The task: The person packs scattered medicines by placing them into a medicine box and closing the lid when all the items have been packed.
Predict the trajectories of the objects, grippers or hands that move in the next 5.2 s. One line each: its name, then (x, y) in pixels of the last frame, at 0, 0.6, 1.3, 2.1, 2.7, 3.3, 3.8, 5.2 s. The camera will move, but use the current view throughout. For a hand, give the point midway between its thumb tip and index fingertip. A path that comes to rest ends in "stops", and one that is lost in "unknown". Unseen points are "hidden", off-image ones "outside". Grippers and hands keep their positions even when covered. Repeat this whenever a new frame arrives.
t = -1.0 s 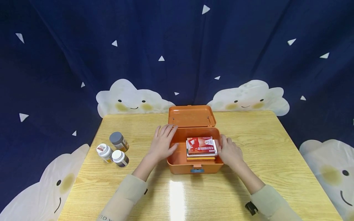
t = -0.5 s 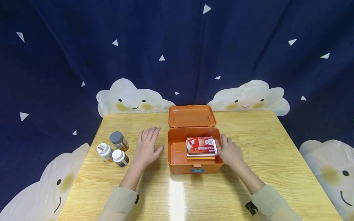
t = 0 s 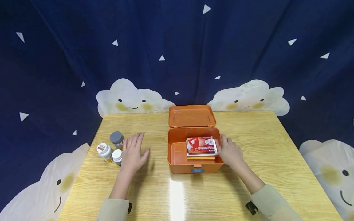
dark brown pill bottle with plain white cap: (119, 158) (119, 158) (119, 158) (121, 157) (122, 157) (122, 158) (124, 157) (146, 136)
left hand: (148, 141) (132, 146) (124, 152) (121, 155) (121, 154) (121, 153) (124, 152) (147, 131)

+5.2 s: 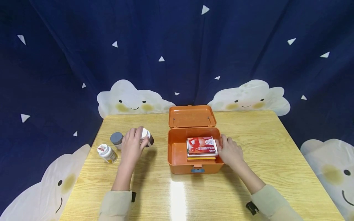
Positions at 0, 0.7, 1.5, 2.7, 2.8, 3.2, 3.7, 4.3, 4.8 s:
dark brown pill bottle with plain white cap: (146, 137) (163, 129) (177, 133) (182, 140) (182, 140) stops
left hand: (147, 132) (163, 123) (180, 126) (184, 137) stops

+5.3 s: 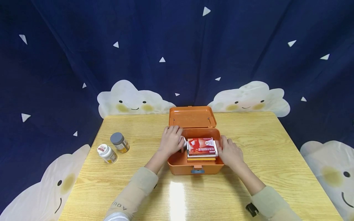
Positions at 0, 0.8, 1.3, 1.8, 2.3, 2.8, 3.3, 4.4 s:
left hand: (183, 133) (163, 130) (142, 131) (124, 137) (114, 143) (109, 147) stops

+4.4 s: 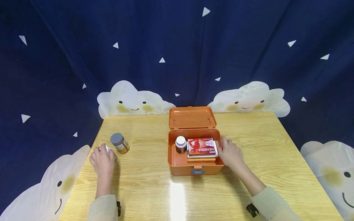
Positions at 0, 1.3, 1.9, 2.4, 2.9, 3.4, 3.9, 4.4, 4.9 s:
pill bottle with red-stickered white cap: (107, 152) (121, 149) (130, 145) (138, 140) (146, 136) (156, 135) (167, 136) (174, 140) (179, 147)
left hand: (108, 147) (119, 143) (129, 138) (137, 134) (145, 131) (155, 129) (167, 130) (175, 134) (182, 140)

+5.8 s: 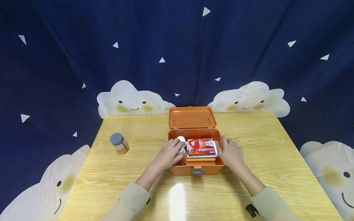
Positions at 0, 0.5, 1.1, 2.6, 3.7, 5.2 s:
left hand: (185, 148) (185, 151) (186, 151) (186, 152) (168, 134) (128, 133)

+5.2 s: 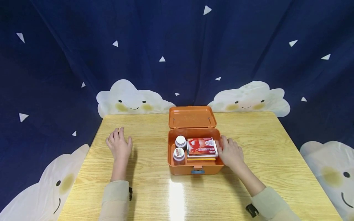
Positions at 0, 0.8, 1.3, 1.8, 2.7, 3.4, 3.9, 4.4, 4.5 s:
amber pill bottle with gray cap: hidden (120, 141) (120, 141) (121, 141) (127, 139) (136, 134) (144, 130) (151, 127) (153, 127)
left hand: (128, 133) (122, 134) (122, 134) (122, 135) (129, 133) (138, 127) (147, 124) (155, 122) (156, 122)

